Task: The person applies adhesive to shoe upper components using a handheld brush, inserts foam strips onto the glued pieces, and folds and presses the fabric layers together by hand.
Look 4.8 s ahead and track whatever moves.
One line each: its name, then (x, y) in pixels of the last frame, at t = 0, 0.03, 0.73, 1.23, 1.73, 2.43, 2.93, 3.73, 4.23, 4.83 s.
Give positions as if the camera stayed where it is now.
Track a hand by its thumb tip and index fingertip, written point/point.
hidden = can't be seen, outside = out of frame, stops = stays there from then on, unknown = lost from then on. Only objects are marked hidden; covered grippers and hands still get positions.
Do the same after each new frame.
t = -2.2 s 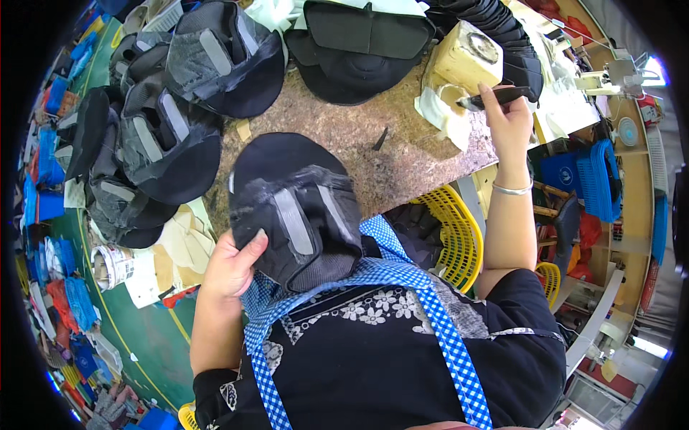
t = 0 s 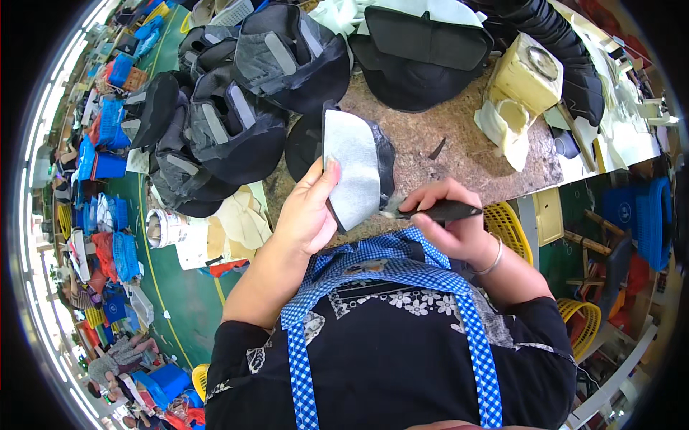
black shoe upper with grey strips: (342, 167) (342, 167) (352, 145) (349, 148) (354, 186) (302, 190) (187, 82) stops
black shoe upper with grey strips: (422, 52) (422, 52) (422, 52) (422, 52) (422, 52) (422, 52) (422, 52) (354, 200) (369, 199) (379, 206)
black-handled glue brush: (436, 212) (439, 204) (513, 139) (531, 138) (421, 173) (479, 131) (490, 155) (501, 186) (552, 122) (306, 175)
left hand: (334, 159)/(350, 145) (334, 159)/(351, 145) (371, 175)/(369, 135) (341, 175)/(352, 150) (314, 154)/(355, 134) (312, 223)/(289, 170) (163, 119)/(155, 129) (313, 189)/(317, 172) (326, 210)/(299, 180) (342, 222)/(293, 185)
right hand: (416, 218)/(425, 208) (420, 207)/(430, 196) (504, 138)/(504, 145) (540, 116)/(538, 125) (391, 206)/(411, 182) (490, 122)/(491, 124) (424, 47)/(444, 22) (482, 166)/(494, 171) (550, 106)/(552, 109) (309, 190)/(308, 156)

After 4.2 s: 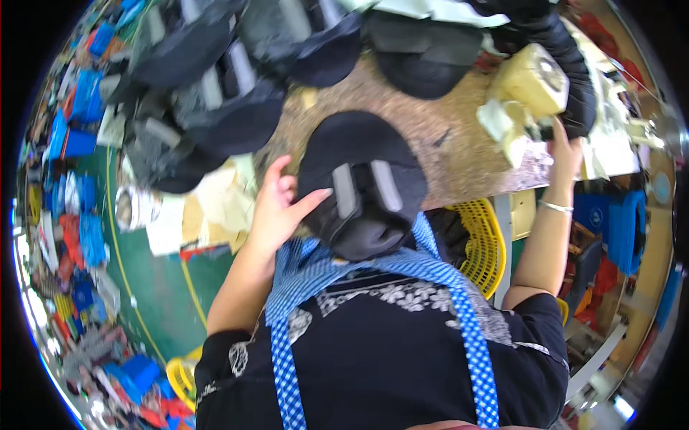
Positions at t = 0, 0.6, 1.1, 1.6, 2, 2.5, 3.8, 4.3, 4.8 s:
black shoe upper with grey strips: (363, 185) (370, 193) (369, 186) (368, 187) (371, 186) (368, 178) (327, 150) (308, 173) (324, 185)
black-handled glue brush: (547, 131) (308, 153) (412, 139) (368, 175) (427, 167) (530, 108) (406, 197) (528, 116) (439, 143)
left hand: (322, 193)/(293, 158) (338, 207)/(287, 163) (337, 206)/(293, 163) (338, 204)/(297, 165) (336, 203)/(299, 168) (338, 222)/(345, 193) (316, 148)/(334, 153) (338, 213)/(336, 192) (345, 177)/(356, 171)
right hand: (548, 116)/(548, 119) (310, 170)/(312, 133) (403, 142)/(414, 140) (358, 184)/(364, 175) (423, 166)/(428, 166) (529, 100)/(541, 114) (408, 199)/(413, 188) (525, 111)/(532, 120) (434, 154)/(439, 146)

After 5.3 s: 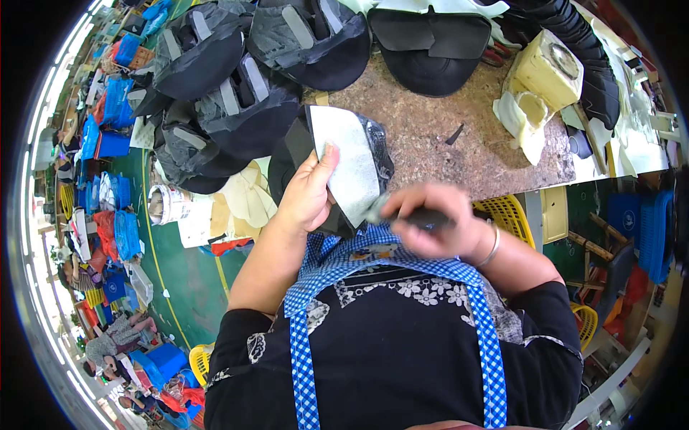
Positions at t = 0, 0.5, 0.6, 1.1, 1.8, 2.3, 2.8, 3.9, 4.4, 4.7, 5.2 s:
black shoe upper with grey strips: (336, 167) (337, 163) (332, 156) (351, 175) (336, 168) (201, 121) (148, 102) (141, 113) stops
black shoe upper with grey strips: (431, 45) (431, 45) (431, 45) (431, 45) (431, 45) (431, 45) (427, 37) (373, 186) (372, 193) (377, 193) (373, 188)
black-handled glue brush: (411, 216) (501, 146) (564, 120) (531, 132) (404, 181) (495, 120) hidden (552, 105) (364, 162) (329, 144) (396, 173)
left hand: (330, 143)/(348, 136) (345, 168)/(355, 139) (377, 216)/(365, 158) (316, 168)/(349, 151) (285, 138)/(343, 123) (195, 177)/(170, 148) (142, 134)/(154, 133) (326, 180)/(317, 165) (351, 203)/(303, 163) (354, 203)/(308, 162) (338, 190)/(318, 170)
right hand: (399, 216)/(411, 200) (503, 141)/(497, 145) (560, 111)/(553, 115) (540, 121)/(534, 123) (393, 175)/(406, 164) (506, 111)/(505, 110) (468, 23)/(487, 8) (544, 101)/(557, 106) (375, 146)/(383, 138) (326, 163)/(335, 131) (402, 178)/(411, 171)

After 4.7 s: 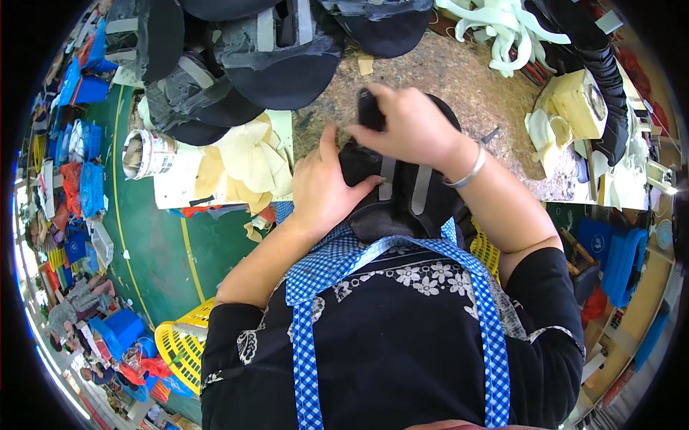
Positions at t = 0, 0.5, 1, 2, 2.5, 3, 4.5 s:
black shoe upper with grey strips: (401, 174) (398, 167) (404, 164) (394, 108) (396, 110) (411, 118) (391, 124)
black-handled glue brush: (369, 111) (434, 159) (417, 188) (524, 152) (478, 134) (526, 165) (442, 189)
left hand: (373, 180)/(332, 126) (359, 163)/(342, 137) (356, 163)/(339, 134) (363, 116)/(380, 115) (377, 110)/(404, 111) (408, 160)/(412, 113) (391, 95)/(406, 95)
right hand: (362, 131)/(378, 99) (441, 165)/(450, 160) (412, 189)/(419, 183) (528, 156)/(527, 150) (454, 155)/(456, 150) (520, 165)/(519, 164) (437, 182)/(455, 168)

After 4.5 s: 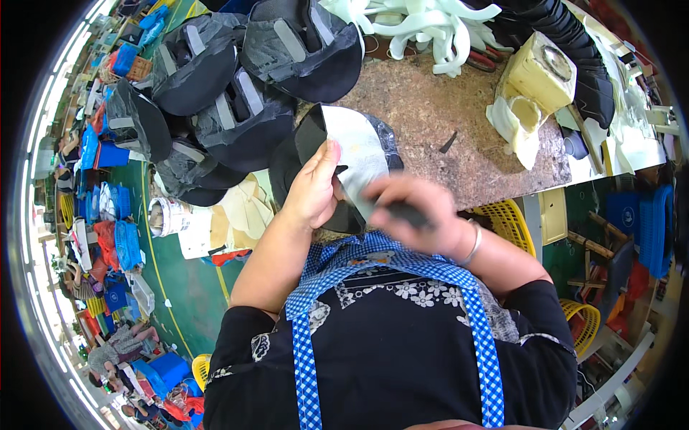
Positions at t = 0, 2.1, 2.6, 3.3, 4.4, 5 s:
black shoe upper with grey strips: (339, 163) (342, 183) (206, 92) (200, 94) (208, 89) (208, 89)
black shoe upper with grey strips: (303, 48) (303, 48) (303, 48) (303, 48) (303, 48) (312, 38)
black-handled glue brush: (401, 211) (412, 226) (535, 95) (526, 81) hidden hidden
yellowish glue container: (535, 84) (535, 84) (535, 84) (528, 88) (568, 80) (568, 80)
left hand: (331, 139)/(354, 132) (273, 157)/(328, 138) (181, 158)/(164, 136) (186, 142)/(181, 144) (269, 137)/(248, 122) (259, 116)/(239, 102)
right hand: (381, 207)/(395, 190) (394, 244)/(412, 228) (533, 90)/(552, 90) (545, 88)/(559, 69) (545, 97)/(551, 90) (310, 14)/(307, 6)

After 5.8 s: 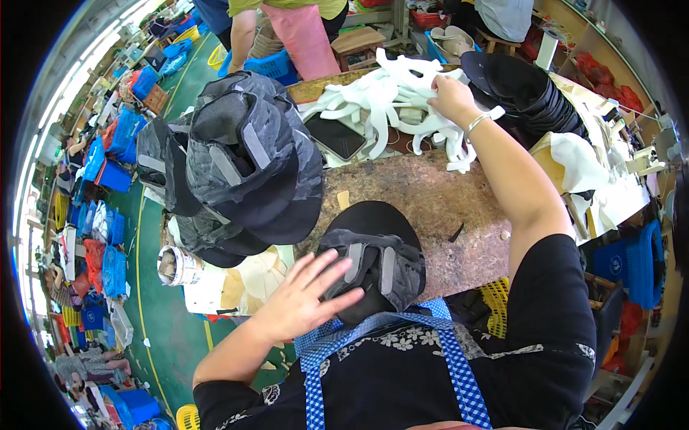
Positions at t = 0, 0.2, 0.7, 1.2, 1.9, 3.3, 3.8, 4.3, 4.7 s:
black shoe upper with grey strips: (371, 261) (368, 255) (362, 243) (359, 253) (359, 253) (347, 240) (327, 247) (360, 247) (358, 243)
white foam strip: hidden hidden hidden (380, 273) (423, 315) (345, 281) (330, 297) (383, 290) (359, 289)
left hand: (331, 314)/(351, 291) (335, 307)/(338, 302) (376, 314)/(372, 298) (375, 282)/(373, 254) (384, 339)/(377, 328) (353, 297)/(338, 254) (351, 305)/(336, 295) (387, 313)/(377, 285) (335, 310)/(319, 281)
right hand: (434, 99)/(436, 87) (427, 103)/(431, 96) (421, 114)/(422, 109) (418, 256)/(416, 250) (428, 319)/(438, 308) (365, 281)/(376, 269) (374, 280)/(365, 261) (388, 256)/(385, 249) (373, 300)/(366, 279)

